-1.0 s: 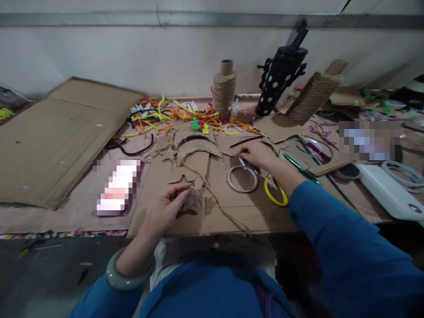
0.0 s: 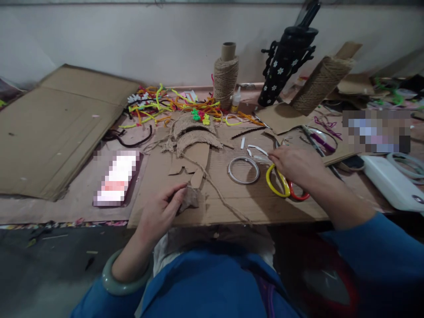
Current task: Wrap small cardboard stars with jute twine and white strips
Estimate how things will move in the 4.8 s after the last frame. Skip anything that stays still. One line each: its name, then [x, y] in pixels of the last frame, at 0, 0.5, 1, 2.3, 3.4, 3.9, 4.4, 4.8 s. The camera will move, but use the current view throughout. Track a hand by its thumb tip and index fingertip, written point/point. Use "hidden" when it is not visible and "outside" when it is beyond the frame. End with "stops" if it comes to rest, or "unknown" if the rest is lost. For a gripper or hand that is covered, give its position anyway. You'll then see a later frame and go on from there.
small cardboard star: [191, 197] [194, 200] [194, 200] [194, 200] [198, 205] hidden hidden hidden
thin white tape roll: [243, 170] [236, 165] [201, 196] [204, 249] [220, 264] [228, 273] [248, 262] [256, 292]
left hand: [185, 190]/[188, 186] [183, 196]/[184, 190] [216, 205]/[217, 206] [206, 241]/[210, 246] [201, 206]/[204, 200] [186, 234]/[192, 228] unknown
right hand: [270, 158]/[270, 162] [246, 177]/[243, 181] [234, 212]/[226, 214] [217, 244]/[216, 251] [227, 245]/[226, 255] [234, 241]/[234, 250] [264, 241]/[265, 250] [262, 256]/[262, 264]

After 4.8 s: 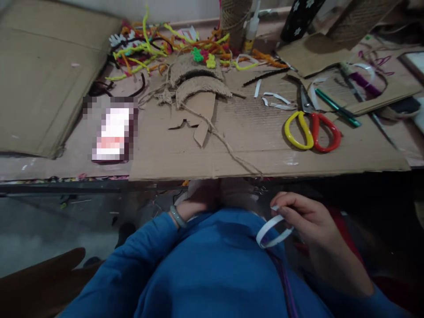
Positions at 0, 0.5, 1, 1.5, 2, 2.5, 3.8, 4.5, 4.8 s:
small cardboard star: hidden [208, 195] [212, 166] [206, 150] [211, 147] [211, 145] [204, 145] [201, 143] [200, 138]
thin white tape roll: [275, 231] [240, 224] [234, 204] [233, 180] [219, 189] [213, 180] [207, 178] [204, 180] [202, 178]
right hand: [276, 205]/[274, 213] [244, 201]/[242, 212] [231, 178]/[230, 185] [236, 159]/[233, 168] [214, 154]/[213, 162] [212, 149]/[213, 160] [205, 150]/[200, 156] [203, 150]/[198, 155] [200, 148]/[199, 155]

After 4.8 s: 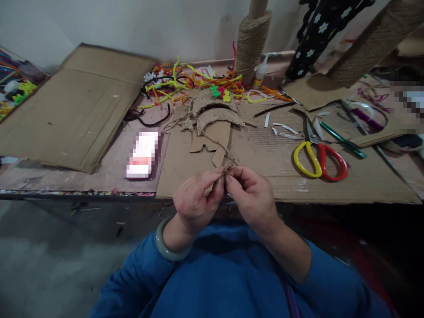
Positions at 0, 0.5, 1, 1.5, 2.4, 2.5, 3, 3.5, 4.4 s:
small cardboard star: [225, 170] [228, 172] [212, 171] [221, 166] [239, 163] [240, 163] [239, 160] [240, 160] [246, 166]
thin white tape roll: [227, 204] [230, 210] [303, 163] [277, 146] [278, 136] stops
left hand: [219, 179]/[227, 174] [219, 185]/[229, 183] [198, 162]/[200, 162] [207, 154]/[212, 156] [232, 151]/[236, 156] [231, 150]/[236, 157] [241, 159]/[241, 160] [237, 159]/[238, 162] [237, 156]/[239, 155]
right hand: [225, 178]/[223, 183] [225, 177]/[229, 183] [320, 121]/[322, 121] [276, 122]/[269, 121] [245, 154]/[244, 157] [244, 156]/[244, 162] [244, 154]/[243, 160] [247, 151]/[242, 162] [250, 148]/[247, 153]

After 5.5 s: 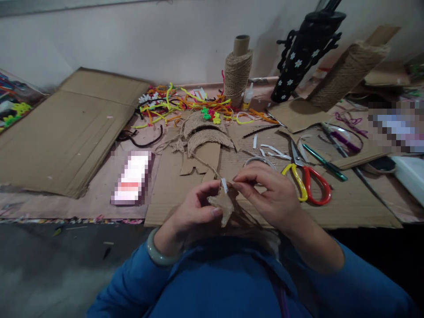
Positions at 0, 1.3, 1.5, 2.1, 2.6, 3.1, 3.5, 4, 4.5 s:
small cardboard star: [225, 203] [229, 203] [229, 203] [225, 198] [226, 190] [224, 197] [226, 196] [221, 188] [219, 187]
left hand: [223, 211]/[228, 185] [231, 208]/[233, 183] [232, 210]/[233, 184] [229, 206]/[228, 182] [222, 190]/[222, 186] [221, 189]/[218, 189] [222, 190]/[220, 190] [218, 185]/[215, 185] [217, 186]/[218, 184]
right hand: [235, 183]/[234, 187] [234, 188]/[230, 192] [234, 188]/[231, 194] [235, 183]/[231, 176] [229, 184]/[223, 185] [227, 187]/[222, 191] [223, 184]/[223, 189] [228, 180]/[225, 183] [220, 181]/[217, 181]

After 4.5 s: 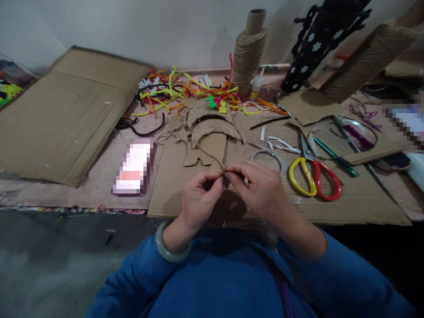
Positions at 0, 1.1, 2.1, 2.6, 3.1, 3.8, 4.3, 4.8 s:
small cardboard star: [227, 179] [231, 178] [233, 180] [235, 176] [236, 172] [231, 175] [217, 168] [219, 170]
left hand: [224, 178]/[225, 176] [223, 175]/[221, 176] [220, 173]/[218, 176] [231, 182]/[226, 180] [229, 181]/[225, 178] [229, 181]/[225, 183] [218, 173]/[211, 170] [226, 179]/[215, 167]
right hand: [228, 173]/[224, 173] [241, 167]/[238, 161] [240, 173]/[232, 173] [239, 176]/[239, 154] [236, 179]/[230, 157] [243, 172]/[234, 156] [229, 177]/[228, 179] [237, 172]/[229, 172]

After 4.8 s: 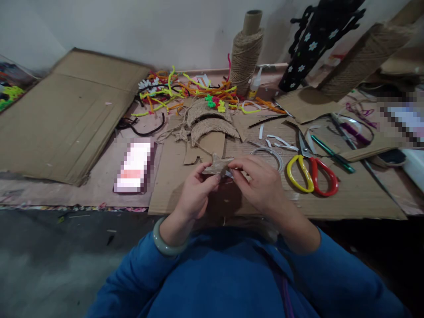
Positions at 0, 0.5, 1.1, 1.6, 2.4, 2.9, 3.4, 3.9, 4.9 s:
left hand: [224, 175]/[214, 164] [224, 172]/[212, 168] [226, 173]/[224, 167] [226, 173]/[224, 166] [222, 172]/[222, 165] stops

